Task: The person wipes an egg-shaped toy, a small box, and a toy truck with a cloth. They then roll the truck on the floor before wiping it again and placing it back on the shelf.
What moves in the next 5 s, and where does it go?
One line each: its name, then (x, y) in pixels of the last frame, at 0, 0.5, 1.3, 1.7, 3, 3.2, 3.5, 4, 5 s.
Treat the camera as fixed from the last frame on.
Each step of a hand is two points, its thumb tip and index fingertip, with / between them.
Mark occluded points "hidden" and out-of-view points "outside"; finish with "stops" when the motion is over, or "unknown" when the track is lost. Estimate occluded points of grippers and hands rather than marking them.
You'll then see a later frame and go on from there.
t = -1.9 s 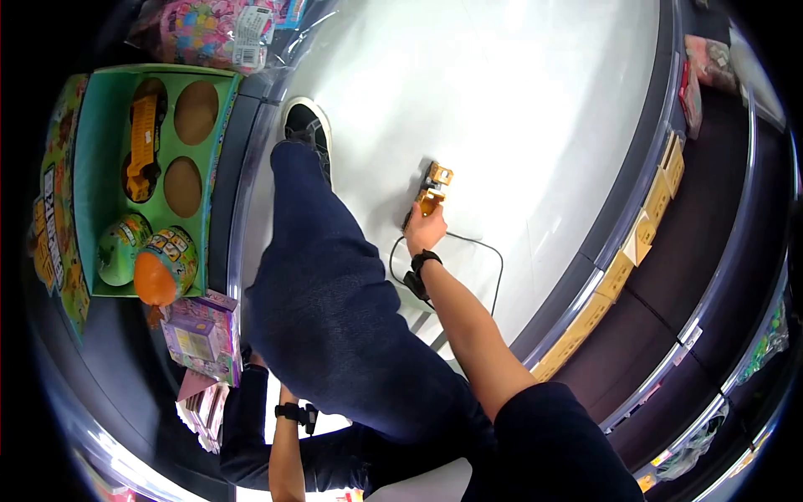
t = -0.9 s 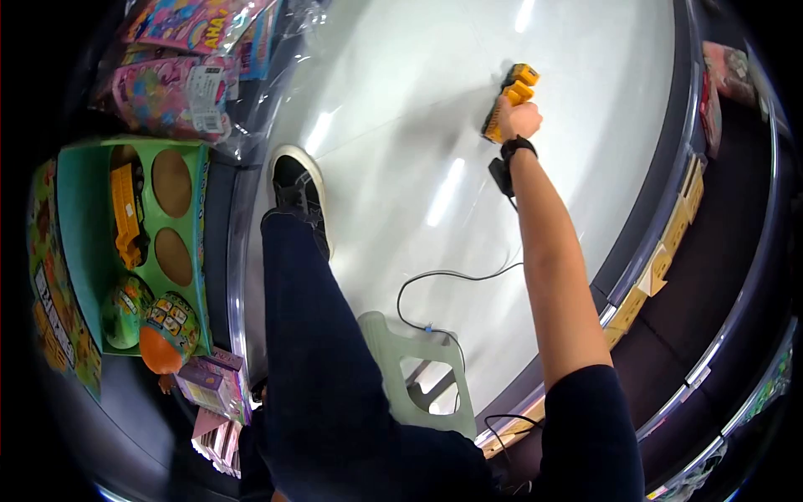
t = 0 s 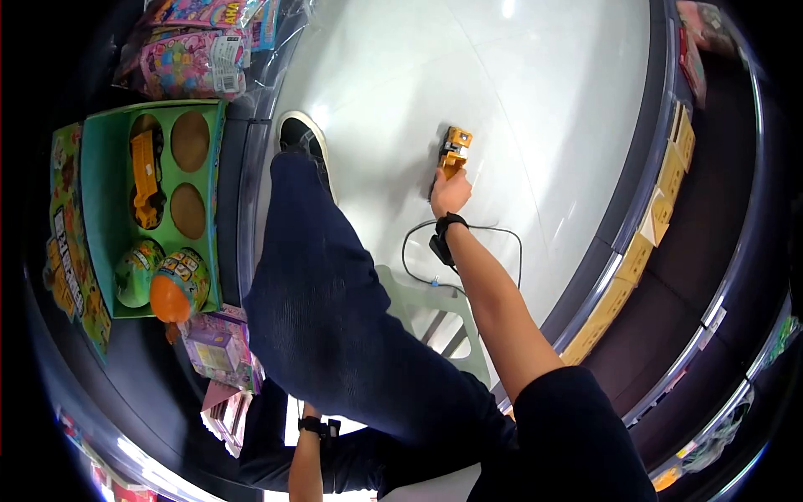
yellow toy dump truck: (452, 158) (447, 182) (453, 153) (462, 146) outside outside outside outside outside
dark grey and blue cloth: hidden (314, 371) (317, 378) (320, 373) outside outside outside outside outside
right hand: (438, 169)/(455, 175) (461, 218)/(477, 212) (442, 167)/(460, 163) (479, 169)/(488, 159) outside outside outside outside outside

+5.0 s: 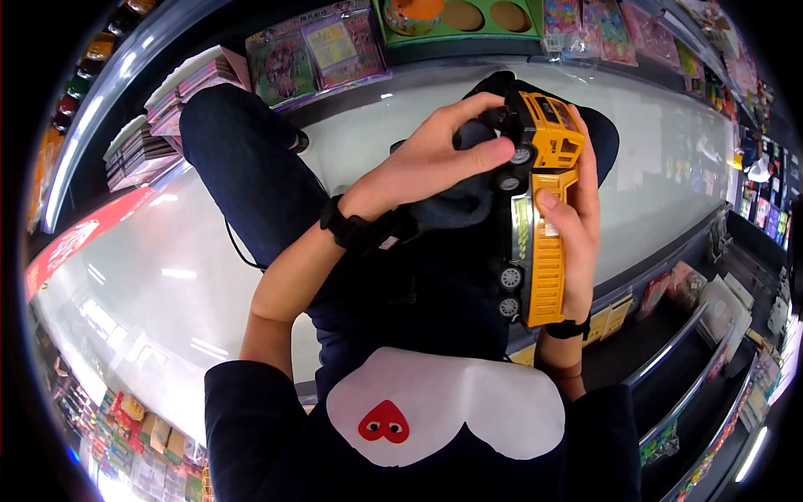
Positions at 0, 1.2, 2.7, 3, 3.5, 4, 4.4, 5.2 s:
yellow toy dump truck: (541, 201) (556, 220) (525, 180) (525, 180) (535, 173) (546, 173) (531, 192) (528, 186)
dark grey and blue cloth: (454, 195) (425, 168) hidden (367, 151) (346, 154) hidden hidden (332, 172)
left hand: (515, 149)/(509, 113) (431, 130)/(430, 137) (356, 113)/(354, 128) (364, 103)/(368, 120) (354, 110)/(354, 127) (336, 130)/(330, 141) (353, 127)/(348, 136) (350, 126)/(347, 135)
right hand: (546, 190)/(571, 114) (571, 212)/(565, 212) (531, 195)/(541, 212) (493, 207)/(493, 220) (515, 170)/(516, 186) (526, 175)/(527, 187) (507, 190)/(510, 203) (497, 188)/(502, 200)

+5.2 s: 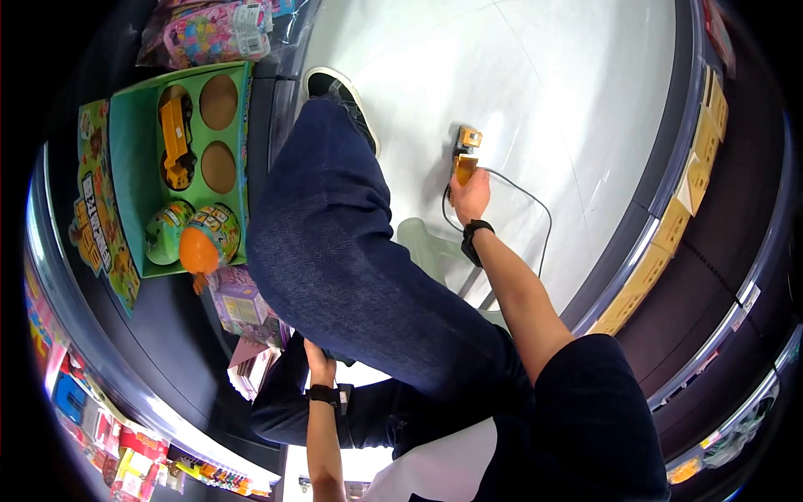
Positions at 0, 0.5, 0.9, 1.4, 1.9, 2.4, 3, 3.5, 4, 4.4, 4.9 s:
yellow toy dump truck: (464, 162) (462, 160) (501, 53) hidden hidden hidden hidden hidden hidden hidden hidden
dark grey and blue cloth: (339, 358) (342, 349) (345, 341) (348, 331) (335, 366) (335, 386) (329, 395) (288, 407) (263, 377) (242, 353) (199, 201)
left hand: (310, 327)/(319, 319) (311, 330)/(318, 322) (317, 334)/(332, 328) (311, 322)/(328, 320) (293, 355)/(312, 352) (292, 379)/(310, 373) (283, 385)/(304, 382) (280, 414)/(260, 400) (281, 392)/(274, 384) (189, 345)/(181, 324) (184, 144)/(171, 150)
right hand: (454, 174)/(473, 173) (452, 172)/(470, 173) (491, 40)/(514, 49) (556, 52)/(565, 64) (582, 93)/(590, 92) (350, 288)/(360, 218) (314, 409)/(265, 405) (305, 410)/(288, 393) (251, 373)/(224, 350) (219, 341)/(218, 328) (178, 242)/(191, 208)

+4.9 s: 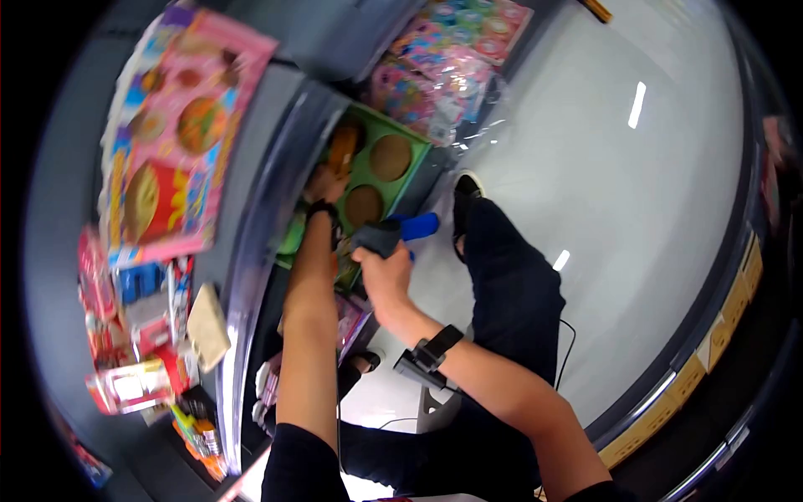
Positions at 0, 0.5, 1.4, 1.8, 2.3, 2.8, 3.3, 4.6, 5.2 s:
yellow toy dump truck: (340, 153) (329, 176) (343, 370) (345, 397) (344, 402) (353, 407) (363, 404) (310, 371) (314, 365)
dark grey and blue cloth: (389, 235) (382, 240) (324, 475) (322, 427) (331, 398) (327, 409) (347, 409) (356, 428) (358, 438)
left hand: (351, 172)/(332, 167) (333, 202)/(314, 199) (348, 397)/(317, 389) (351, 415)/(311, 409) (351, 418)/(307, 416) (354, 418)/(313, 415) (359, 413)/(327, 414) (298, 397)/(313, 384) (318, 410)/(315, 374)
right hand: (358, 251)/(374, 234) (361, 249)/(370, 235) (305, 487)/(301, 461) (318, 419)/(280, 419) (323, 395)/(306, 385) (331, 403)/(294, 402) (352, 406)/(319, 398) (361, 435)/(359, 424) (361, 439)/(350, 431)

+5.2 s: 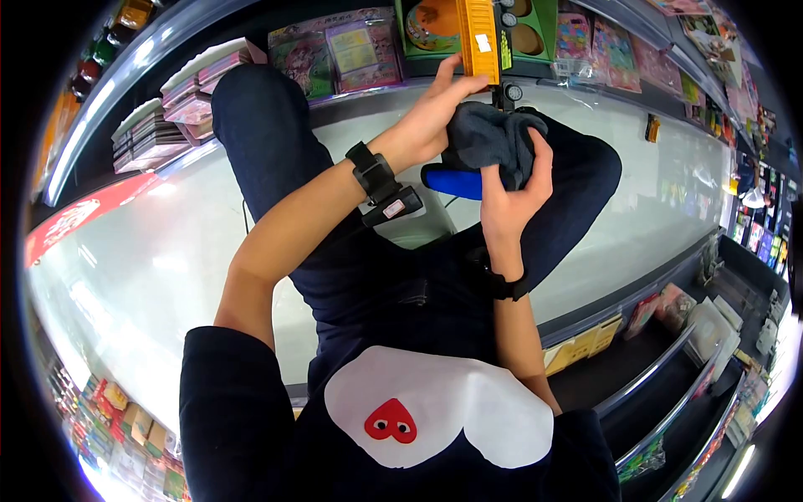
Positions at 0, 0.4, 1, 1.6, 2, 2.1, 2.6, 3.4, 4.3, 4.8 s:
yellow toy dump truck: (484, 53) (506, 59) (523, 68) (533, 89) (535, 88) (534, 88) (535, 96) (542, 119) (535, 101) (537, 120)
dark grey and blue cloth: (487, 147) (500, 146) (501, 156) (517, 159) (522, 157) (523, 156) (524, 164) (555, 178) (548, 188) (571, 88)
left hand: (484, 80)/(476, 58) (502, 87)/(489, 59) (505, 93)/(493, 57) (509, 116)/(499, 67) (510, 117)/(502, 71) (510, 116)/(501, 71) (510, 121)/(502, 79) (515, 136)/(510, 96) (514, 120)/(508, 90) (494, 109)/(497, 91)
right hand: (491, 151)/(524, 128) (506, 140)/(536, 119) (517, 154)/(543, 129) (580, 115)/(576, 110) (591, 119)/(586, 118) (593, 120)/(588, 120) (587, 130)/(581, 132) (616, 154)/(613, 159) (620, 158)/(607, 158) (560, 136)/(636, 120)

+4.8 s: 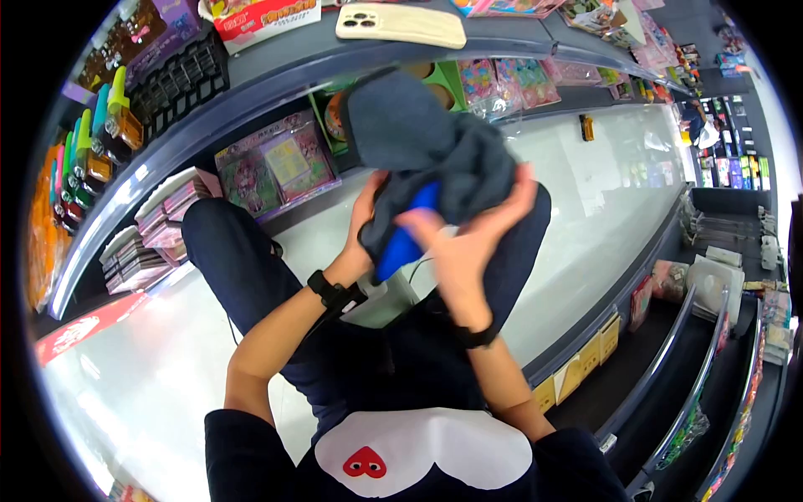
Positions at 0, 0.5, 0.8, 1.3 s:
yellow toy dump truck: (428, 192) (433, 211) (409, 252) (421, 236)
dark grey and blue cloth: (427, 163) (536, 178) (448, 193) (461, 261)
left hand: (396, 192)/(398, 174) (415, 245)/(404, 196) (399, 271)/(393, 223) (403, 261)/(384, 217)
right hand: (428, 210)/(499, 159) (586, 149)/(585, 140) (505, 180)/(475, 138) (414, 226)/(418, 172)

